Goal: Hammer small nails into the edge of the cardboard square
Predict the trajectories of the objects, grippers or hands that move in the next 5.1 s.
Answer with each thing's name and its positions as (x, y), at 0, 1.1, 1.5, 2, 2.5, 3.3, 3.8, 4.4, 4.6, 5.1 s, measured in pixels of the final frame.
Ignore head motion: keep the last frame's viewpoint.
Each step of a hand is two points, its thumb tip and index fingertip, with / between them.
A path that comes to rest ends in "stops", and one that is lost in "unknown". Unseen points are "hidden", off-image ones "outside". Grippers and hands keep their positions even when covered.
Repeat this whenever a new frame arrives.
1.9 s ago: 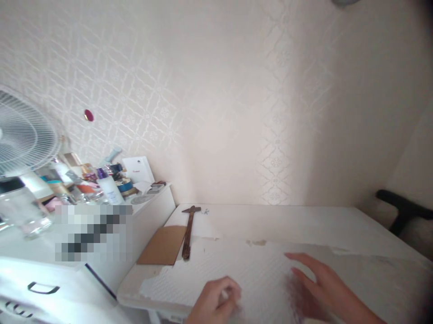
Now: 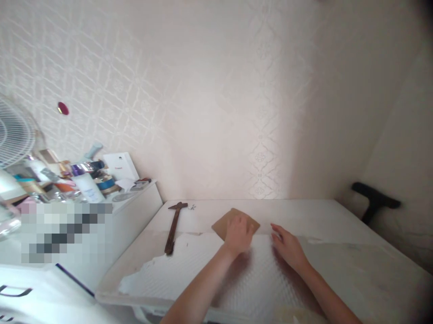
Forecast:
brown cardboard square: (235, 225) (249, 230) stops
small metal nail: hidden hidden hidden hidden (191, 207) (228, 216) (239, 222) stops
left hand: (249, 225)/(248, 217) (229, 227)/(231, 226) (222, 222)/(224, 221) (186, 211)/(188, 208) (187, 209)/(188, 210) (227, 219)/(230, 219) (237, 225)/(240, 225) (236, 226)/(238, 221) (227, 223)/(228, 219) (176, 222)/(172, 224)
right hand: (275, 235)/(270, 226) (261, 229)/(260, 220) (261, 229)/(259, 222) stops

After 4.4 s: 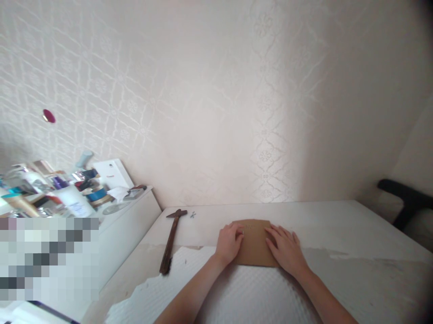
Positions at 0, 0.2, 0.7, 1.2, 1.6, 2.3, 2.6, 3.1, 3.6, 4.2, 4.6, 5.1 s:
wooden-handled hammer: (170, 238) (170, 238) (170, 240) (169, 238) (231, 253) (313, 256) (300, 243) (301, 242) (302, 247) stops
small metal nail: (243, 232) (243, 233) (243, 233) (243, 233) (243, 233) (243, 233) (243, 233) (243, 233) (242, 232) (243, 243) (240, 243) (236, 243)
left hand: (241, 236)/(243, 229) (230, 233)/(232, 228) (174, 232)/(170, 234) (174, 229)/(174, 235) (227, 229)/(238, 237) (258, 250)/(261, 254) (233, 230)/(237, 230) (238, 226)/(241, 226) (238, 230)/(240, 223) (244, 242)/(247, 235) (241, 242)/(244, 239) (235, 243)/(237, 242)

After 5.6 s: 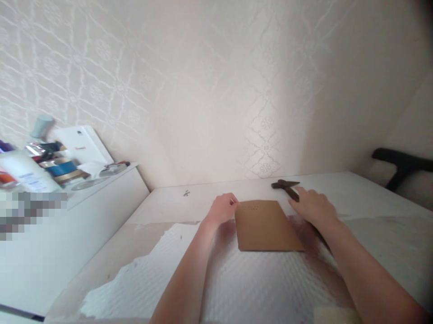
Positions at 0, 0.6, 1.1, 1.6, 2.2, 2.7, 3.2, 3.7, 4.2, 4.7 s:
wooden-handled hammer: (309, 212) (308, 211) (299, 202) (297, 203) (296, 203) (296, 203) (292, 202) (292, 207) stops
small metal nail: (237, 204) (242, 203) (243, 202) (242, 204) (242, 206) (244, 210) stops
right hand: (290, 199)/(294, 192) (294, 203)/(295, 199) (287, 194)/(283, 185) (284, 195)/(275, 187) (283, 196)/(274, 186) (283, 196)/(272, 186) (280, 203)/(269, 196) (280, 209)/(270, 204) stops

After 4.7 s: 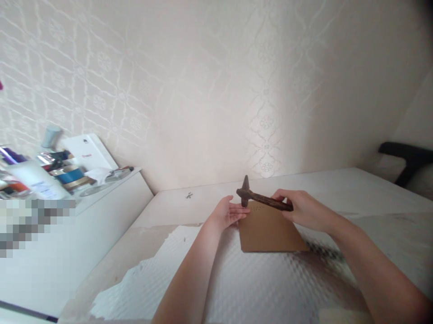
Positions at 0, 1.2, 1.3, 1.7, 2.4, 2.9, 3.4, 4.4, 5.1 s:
left hand: (234, 198)/(245, 207) (235, 208)/(238, 206) (238, 214)/(241, 208) (241, 220)/(241, 208) stops
right hand: (283, 210)/(272, 207) (281, 209)/(268, 203) (280, 209)/(267, 202) (279, 210)/(264, 204) stops

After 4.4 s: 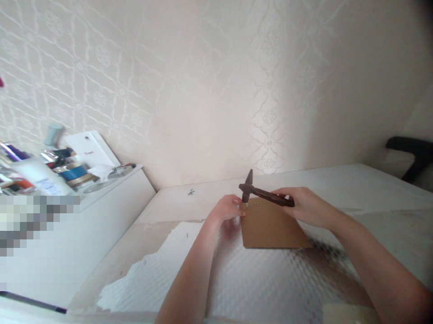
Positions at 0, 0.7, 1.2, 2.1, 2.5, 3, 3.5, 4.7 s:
wooden-handled hammer: (295, 204) (295, 204) (297, 205) (294, 208) (300, 199) (313, 204) (306, 204) (313, 207)
left hand: (244, 216)/(243, 206) (244, 216)/(243, 206) (244, 216)/(244, 205) (244, 216)/(248, 208) (244, 216)/(243, 205) (243, 216)/(243, 205) (213, 190)/(214, 188) (208, 183)/(207, 184)
right hand: (284, 208)/(266, 201) (284, 209)/(266, 201) (285, 208)/(267, 201) (286, 213)/(268, 209) (285, 199)/(274, 188) (302, 195)/(303, 184) (287, 194)/(284, 184) (265, 201)/(260, 200)

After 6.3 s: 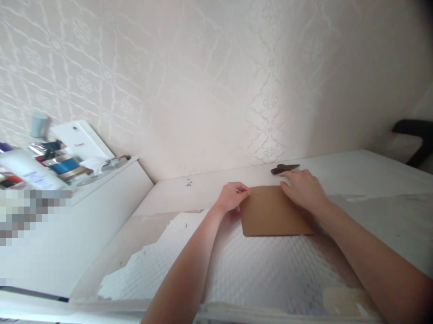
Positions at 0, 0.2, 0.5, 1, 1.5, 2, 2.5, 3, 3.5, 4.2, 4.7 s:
wooden-handled hammer: (313, 194) (313, 194) (315, 194) (309, 180) (302, 185) stops
left hand: (249, 193)/(250, 195) (249, 194)/(250, 195) (250, 194)/(251, 195) (248, 192)/(250, 192) (246, 192)/(246, 189) stops
right hand: (283, 182)/(280, 177) (291, 184)/(294, 175) (296, 185)/(301, 184) (291, 176)/(288, 162) (285, 187)/(272, 183) (288, 189)/(273, 188) (288, 189)/(274, 189) (288, 190)/(271, 187) stops

